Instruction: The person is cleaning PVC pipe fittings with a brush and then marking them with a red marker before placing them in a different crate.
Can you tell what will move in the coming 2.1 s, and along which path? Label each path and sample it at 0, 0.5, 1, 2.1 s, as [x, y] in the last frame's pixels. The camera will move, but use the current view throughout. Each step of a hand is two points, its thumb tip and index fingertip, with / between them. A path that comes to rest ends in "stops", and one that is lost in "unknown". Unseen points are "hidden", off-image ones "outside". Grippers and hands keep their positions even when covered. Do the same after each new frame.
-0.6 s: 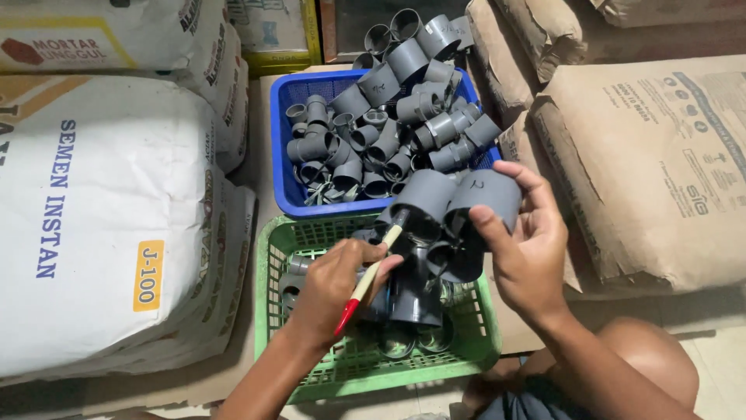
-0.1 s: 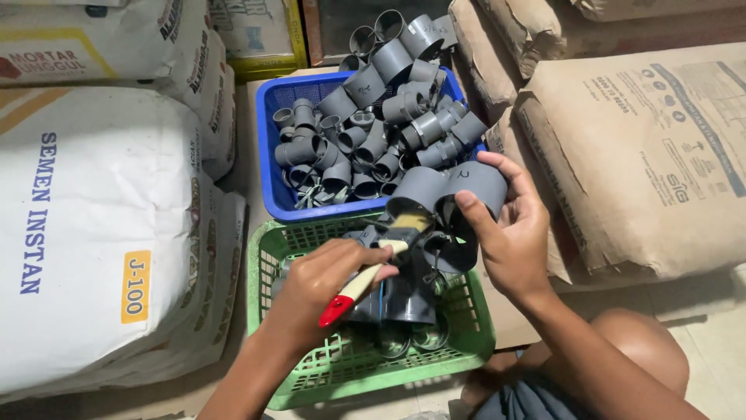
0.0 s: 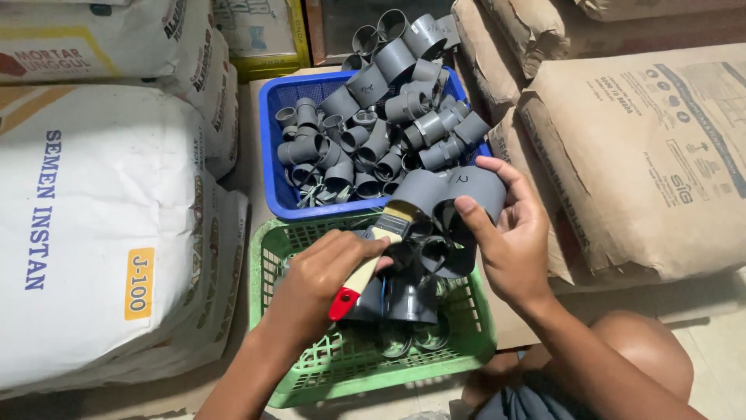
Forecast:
paintbrush with cream and red handle: [371, 259] [373, 250] [377, 253] [355, 232]
left hand: [389, 271]/[386, 247] [398, 255]/[391, 240] [396, 260]/[396, 240] [377, 237]/[380, 228]

